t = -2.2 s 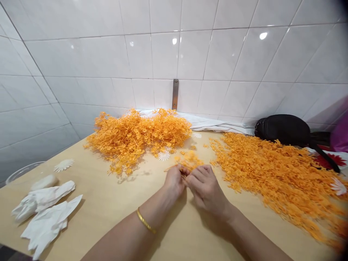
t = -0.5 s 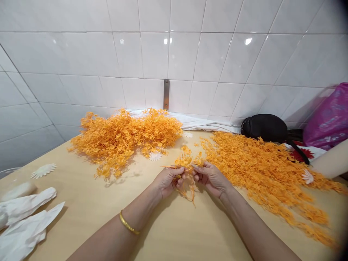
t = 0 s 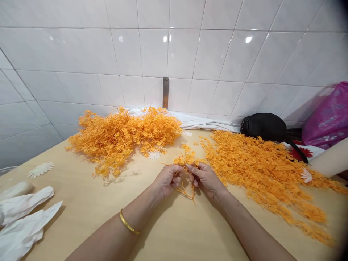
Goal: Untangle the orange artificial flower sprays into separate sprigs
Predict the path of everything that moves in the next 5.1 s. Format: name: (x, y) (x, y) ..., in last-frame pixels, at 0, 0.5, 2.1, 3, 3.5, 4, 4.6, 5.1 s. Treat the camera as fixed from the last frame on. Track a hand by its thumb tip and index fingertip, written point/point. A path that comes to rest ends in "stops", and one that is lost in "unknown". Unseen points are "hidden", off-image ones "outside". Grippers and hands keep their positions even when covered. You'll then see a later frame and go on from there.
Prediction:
tangled orange artificial flower spray: (186, 168) (186, 169) (183, 167) (180, 165) (184, 168) (187, 168) (179, 167) (178, 166)
left hand: (185, 170)/(183, 172) (187, 165)/(182, 169) (185, 164)/(179, 169) (181, 165)/(181, 166) (191, 169)/(188, 170) (194, 165)/(192, 171) (181, 163)/(178, 168) (187, 167)/(181, 169)

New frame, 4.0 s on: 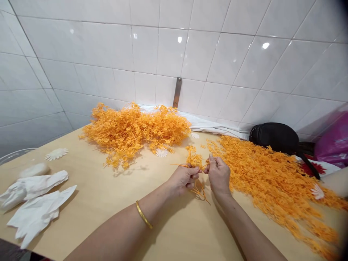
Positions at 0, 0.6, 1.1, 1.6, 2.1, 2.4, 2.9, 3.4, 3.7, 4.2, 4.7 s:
tangled orange artificial flower spray: (196, 169) (188, 167) (188, 166) (190, 169) (190, 168) (191, 170) (195, 174) (190, 168) (192, 169) (198, 174) (198, 175)
left hand: (203, 167)/(201, 172) (189, 163)/(187, 168) (197, 168)/(191, 169) (195, 168)/(190, 172) (177, 152)/(196, 169) (182, 154)/(193, 176) (185, 152)/(194, 169) (173, 151)/(196, 171) (176, 153)/(198, 176) (196, 163)/(201, 176) (203, 169)/(199, 177)
right hand: (210, 156)/(207, 164) (212, 156)/(212, 158) (195, 165)/(196, 167) (230, 154)/(232, 161) (218, 158)/(218, 157) (191, 168)/(191, 169) (199, 160)/(202, 167) (227, 160)/(226, 159) (210, 159)/(209, 156) (200, 164)/(201, 167) (197, 164)/(201, 170)

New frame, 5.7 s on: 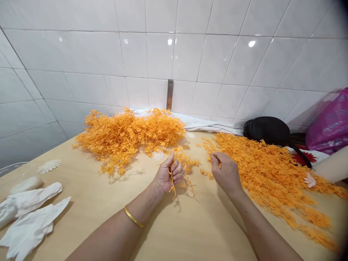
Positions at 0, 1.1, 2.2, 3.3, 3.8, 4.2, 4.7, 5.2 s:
tangled orange artificial flower spray: (183, 170) (204, 166) (187, 175) (189, 177) (194, 176) (184, 173) (188, 179) (192, 176)
left hand: (173, 152)/(171, 170) (180, 156)/(187, 163) (184, 164)/(183, 165) (189, 167)/(185, 169) (193, 168)/(187, 168) (186, 165)/(180, 165) (190, 167)/(187, 168) (180, 160)/(182, 160)
right hand: (211, 157)/(207, 161) (208, 155)/(209, 149) (190, 163)/(190, 170) (190, 163)/(188, 169) (212, 152)/(209, 160) (221, 156)/(220, 151) (190, 168)/(188, 171) (196, 162)/(196, 166)

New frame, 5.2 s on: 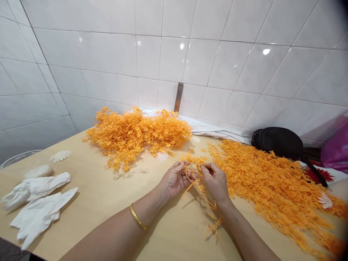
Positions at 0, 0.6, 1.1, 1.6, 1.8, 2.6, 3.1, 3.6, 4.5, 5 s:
tangled orange artificial flower spray: (197, 181) (198, 184) (201, 185) (200, 189) (198, 185) (197, 188) (197, 190) (197, 188) (197, 202) (197, 201)
left hand: (185, 163)/(187, 164) (191, 165)/(195, 177) (197, 175)/(200, 181) (183, 161)/(185, 169) (181, 160)/(184, 166) (196, 170)/(195, 176) (195, 171)/(195, 176) (196, 172)/(194, 178) (199, 187)/(192, 192) (197, 179)/(201, 182)
right hand: (201, 167)/(201, 171) (212, 166)/(207, 165) (201, 166)/(199, 168) (208, 163)/(210, 170) (205, 164)/(206, 170) (200, 166)/(197, 169) (236, 160)/(235, 158) (200, 161)/(202, 165) (201, 167)/(199, 164) (210, 160)/(213, 165)

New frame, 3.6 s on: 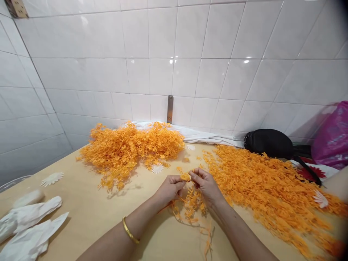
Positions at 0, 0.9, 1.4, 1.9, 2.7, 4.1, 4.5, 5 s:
tangled orange artificial flower spray: (191, 200) (192, 215) (192, 214) (189, 218) (189, 222) (185, 234) (187, 229) (188, 228)
left hand: (189, 183)/(188, 189) (193, 199)/(187, 205) (190, 191)/(195, 192) (187, 194)/(192, 195) (194, 203)/(188, 210) (193, 207)/(188, 214) (193, 202)/(191, 211) (192, 200)/(189, 208)
right hand: (192, 171)/(194, 174) (192, 177)/(192, 174) (201, 170)/(205, 173) (236, 168)/(237, 168) (193, 178)/(197, 184) (213, 169)/(214, 175) (194, 191)/(190, 185) (197, 184)/(194, 183)

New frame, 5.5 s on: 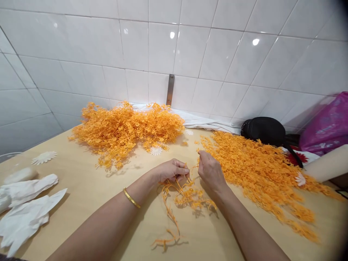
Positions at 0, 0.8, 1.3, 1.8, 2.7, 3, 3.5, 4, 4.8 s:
tangled orange artificial flower spray: (188, 196) (189, 185) (188, 186) (185, 194) (183, 184) (187, 182) (187, 181) (184, 180) (177, 169)
left hand: (192, 172)/(189, 178) (188, 169)/(186, 175) (189, 169)/(185, 176) (187, 168)/(185, 174) (178, 152)/(177, 163) (186, 165)/(179, 166) (189, 173)/(187, 173) (189, 170)/(185, 171) (174, 154)/(171, 156)
right hand: (203, 160)/(197, 156) (191, 163)/(191, 160) (196, 160)/(197, 166) unknown

